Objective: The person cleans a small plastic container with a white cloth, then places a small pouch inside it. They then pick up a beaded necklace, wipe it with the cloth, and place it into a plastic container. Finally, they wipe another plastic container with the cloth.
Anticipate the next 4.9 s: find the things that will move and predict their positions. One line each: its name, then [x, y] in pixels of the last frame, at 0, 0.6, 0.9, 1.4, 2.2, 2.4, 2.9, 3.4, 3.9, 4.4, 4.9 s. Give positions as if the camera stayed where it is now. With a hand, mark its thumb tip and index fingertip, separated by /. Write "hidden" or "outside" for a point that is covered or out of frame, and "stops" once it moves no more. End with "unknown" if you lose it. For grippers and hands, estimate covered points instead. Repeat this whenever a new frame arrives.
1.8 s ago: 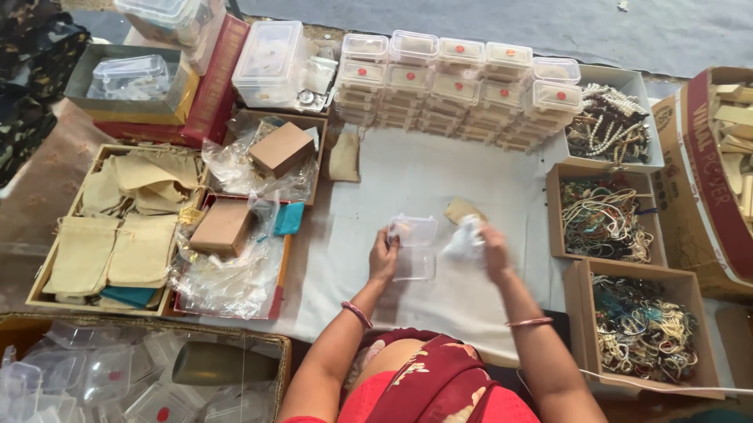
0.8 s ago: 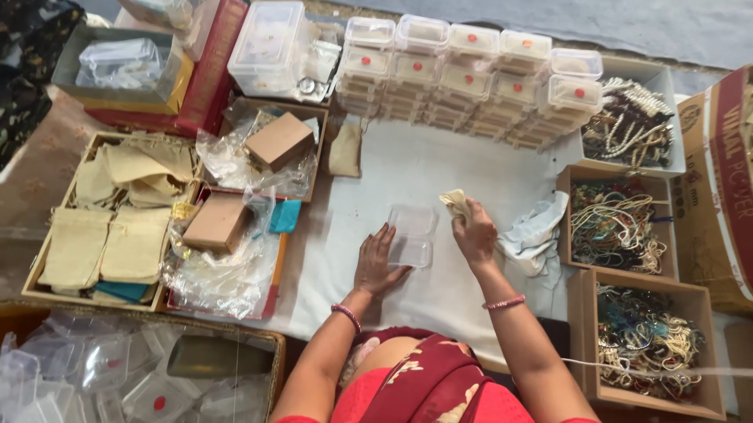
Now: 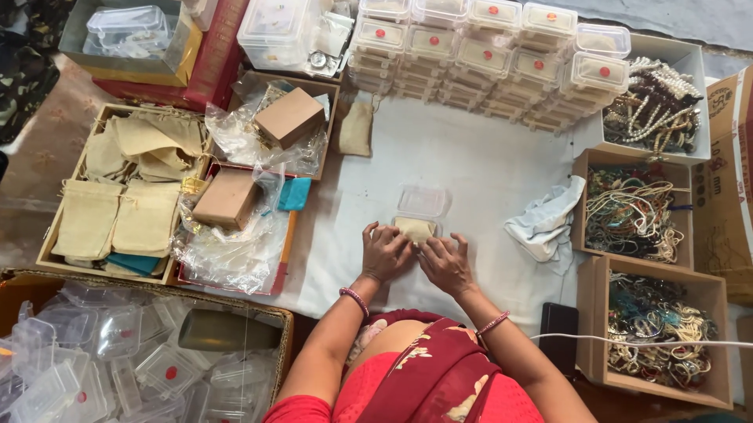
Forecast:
small clear plastic container: [419, 219] [420, 222] [417, 231] [421, 233] [421, 230] [422, 230] [423, 230] [422, 229] [423, 228] [474, 168] [557, 52]
small beige pouch: [415, 230] [420, 232] [417, 234] [421, 236] [421, 233] [422, 234] [424, 232] [422, 230] [424, 228] [473, 168] [556, 53]
left hand: [410, 245]/[406, 241] [413, 243]/[408, 233] [416, 244]/[405, 219] [410, 257]/[411, 229] [410, 250]/[404, 237] [410, 251]/[404, 238] [413, 256]/[412, 241] [413, 256]/[410, 232] [410, 246]/[410, 228] [417, 244]/[404, 208] [418, 238]/[407, 213]
right hand: [419, 255]/[422, 246] [440, 203]/[462, 182] [429, 248]/[432, 232] [425, 260]/[427, 243] [430, 260]/[432, 247] [430, 257]/[435, 245] [426, 261]/[431, 244] [426, 261]/[435, 238] [428, 257]/[431, 238] [478, 185]/[483, 180] [556, 71]/[567, 61]

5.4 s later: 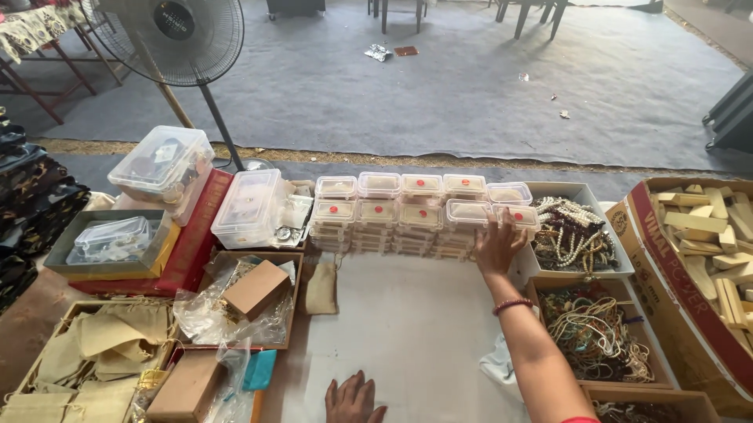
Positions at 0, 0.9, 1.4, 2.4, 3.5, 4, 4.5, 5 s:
small clear plastic container: [468, 213] [476, 226] stops
white beaded necklace: hidden hidden hidden [461, 394] [409, 422] stops
white beaded necklace: hidden hidden hidden hidden hidden outside [494, 402] [412, 398]
left hand: [382, 411]/[368, 380] [379, 405]/[367, 377] [380, 404]/[369, 376] [382, 411]/[371, 385] [381, 406]/[372, 379] [382, 415]/[373, 389] [372, 409]/[368, 393] [384, 416]/[383, 406]
right hand: [475, 229]/[488, 211] [694, 422]/[699, 415] [596, 404]/[599, 383] [590, 402]/[581, 364] outside outside [518, 385]/[517, 382] [434, 403]/[432, 394]

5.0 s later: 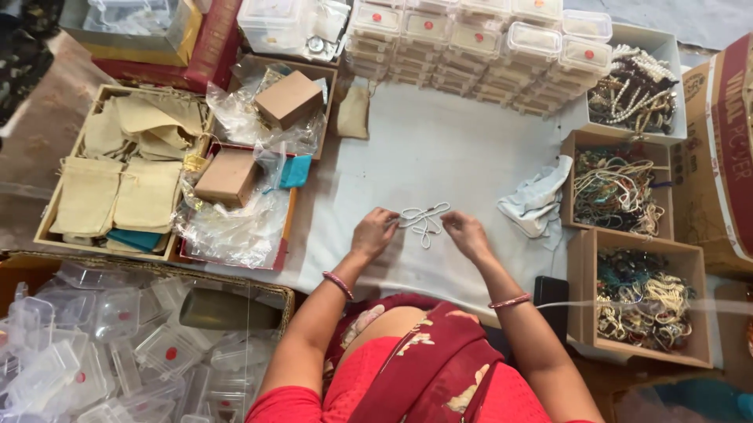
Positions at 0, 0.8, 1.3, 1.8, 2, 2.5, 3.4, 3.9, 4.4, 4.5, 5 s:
white wiping cloth: [535, 202] [535, 202] [535, 202] [535, 202] [535, 202] [535, 202] [540, 195] [434, 190] [494, 183] [530, 191] [532, 216]
white beaded necklace: [424, 228] [434, 235] [431, 227] [406, 210] [414, 219] [473, 226] [466, 216] [452, 212] [438, 209] [441, 208] [429, 199]
white beaded necklace: [424, 215] [426, 227] [428, 222] [412, 209] [419, 216] [466, 219] [459, 217] [448, 213] [437, 210] [439, 209] [427, 201]
left hand: [398, 222]/[397, 216] [420, 195]/[414, 200] [441, 202]/[437, 192] [409, 214]/[418, 191] [421, 211]/[420, 206] [462, 217]/[453, 214] [436, 202]/[434, 212] [402, 212]/[397, 215] [403, 211]/[401, 213] [405, 210]/[402, 212] [423, 184]/[425, 196]
right hand: [442, 223]/[442, 217] [451, 238]/[451, 240] [436, 211]/[436, 204] [423, 215]/[422, 203] [429, 214]/[431, 205] [489, 206]/[487, 204] [495, 207]/[510, 189] [414, 219]/[412, 193] [475, 219]/[480, 201] [499, 214]/[514, 198] [432, 200]/[431, 193]

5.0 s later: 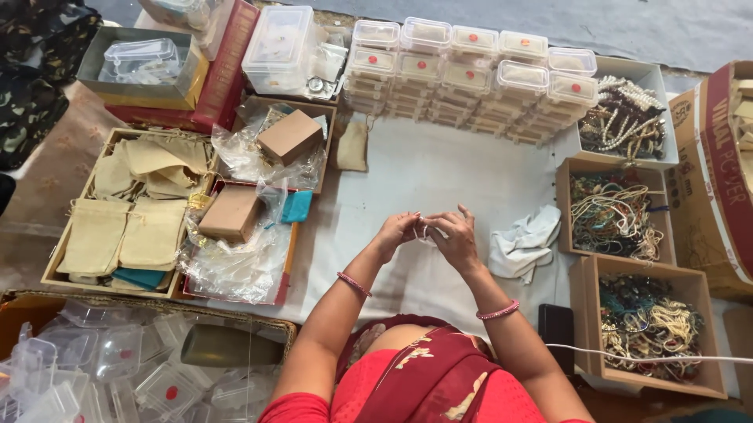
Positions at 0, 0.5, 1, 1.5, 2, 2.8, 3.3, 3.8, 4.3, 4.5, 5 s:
white wiping cloth: [524, 244] [524, 244] [524, 244] [546, 230] [394, 221] [467, 200] [425, 198] [482, 197] [417, 201] [453, 200] [416, 206]
white beaded necklace: [422, 230] [435, 243] [444, 240] [432, 235] [441, 237] [430, 236] [430, 235] [430, 235] [436, 236] [422, 237] [450, 237]
white beaded necklace: [422, 230] [435, 243] [445, 235] [432, 233] [441, 234] [430, 234] [430, 233] [430, 233] [436, 234] [422, 234] [450, 234]
left hand: [418, 214]/[421, 225] [437, 226]/[439, 234] [419, 209]/[424, 223] [399, 229]/[403, 234] [395, 236]/[399, 239] [400, 235]/[402, 239] [397, 234]/[400, 238] [400, 233]/[401, 238] [398, 234]/[400, 238] [399, 235]/[399, 239] [401, 243]/[395, 242]
right hand: [427, 229]/[426, 222] [444, 237]/[437, 220] [471, 250]/[466, 241] [517, 244]/[533, 233] [396, 256]/[401, 229] [464, 219]/[465, 204] [413, 256]/[419, 226] [459, 225]/[471, 213] [413, 256]/[414, 229] [443, 254]/[449, 229] [411, 252]/[407, 226]

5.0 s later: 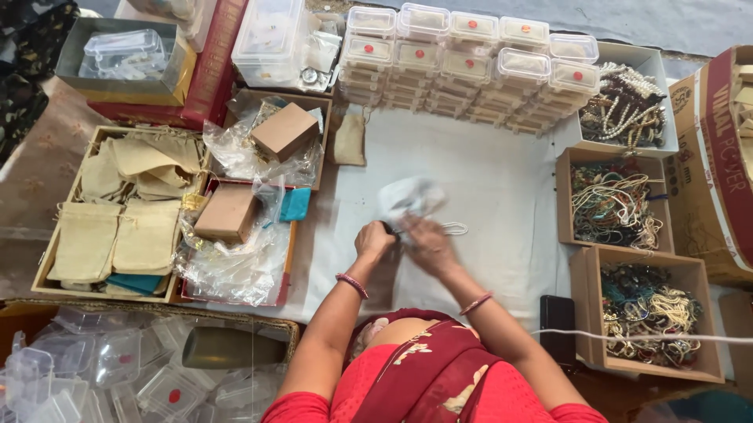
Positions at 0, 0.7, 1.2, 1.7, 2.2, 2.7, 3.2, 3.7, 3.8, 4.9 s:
white wiping cloth: [411, 201] [487, 191] [447, 201] [384, 204] [473, 195] [450, 211] [435, 208] [489, 214] [473, 231] [412, 212]
white beaded necklace: [445, 229] [430, 232] [426, 232] [438, 228] [435, 229] [413, 230] [453, 228] [431, 228] [428, 228] [447, 227]
white beaded necklace: [445, 227] [431, 230] [426, 229] [439, 226] [435, 227] [413, 228] [453, 226] [431, 226] [429, 225] [447, 224]
right hand: [405, 245]/[401, 219] [482, 218]/[484, 205] [463, 241]/[456, 225] [413, 246]/[399, 225] [487, 244]/[478, 220] [433, 246]/[433, 228] [410, 240]/[415, 226] [485, 232]/[482, 218] [480, 229]/[476, 223] [427, 234]/[411, 216]

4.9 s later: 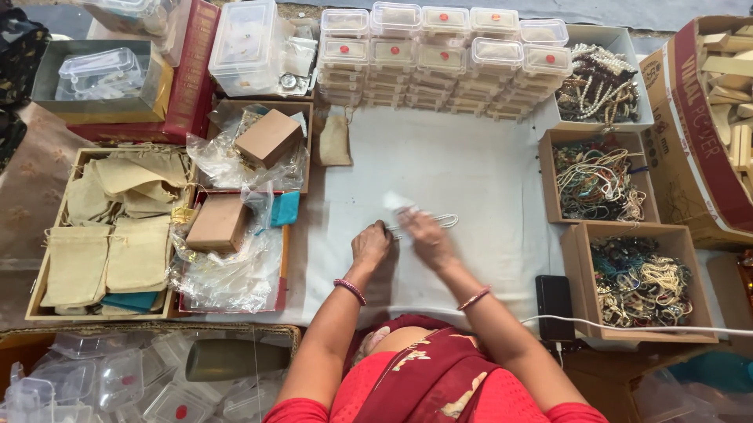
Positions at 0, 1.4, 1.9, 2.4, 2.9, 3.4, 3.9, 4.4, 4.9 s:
white wiping cloth: [401, 209] [401, 226] [464, 207] [446, 214] [395, 221] [475, 196] [421, 219] [416, 221] [411, 201]
white beaded necklace: [438, 221] [431, 223] [421, 228] [410, 227] [430, 222] [422, 227] [409, 231] stops
white beaded necklace: [438, 219] [431, 220] [421, 226] [410, 225] [430, 219] [422, 225] [409, 229] stops
right hand: [419, 229]/[401, 214] [411, 243]/[394, 227] [467, 222]/[463, 209] [452, 234]/[436, 215] [405, 243]/[385, 222] [477, 219]/[467, 197] [436, 239]/[418, 223] [433, 241]/[415, 224] [429, 224]/[412, 207]

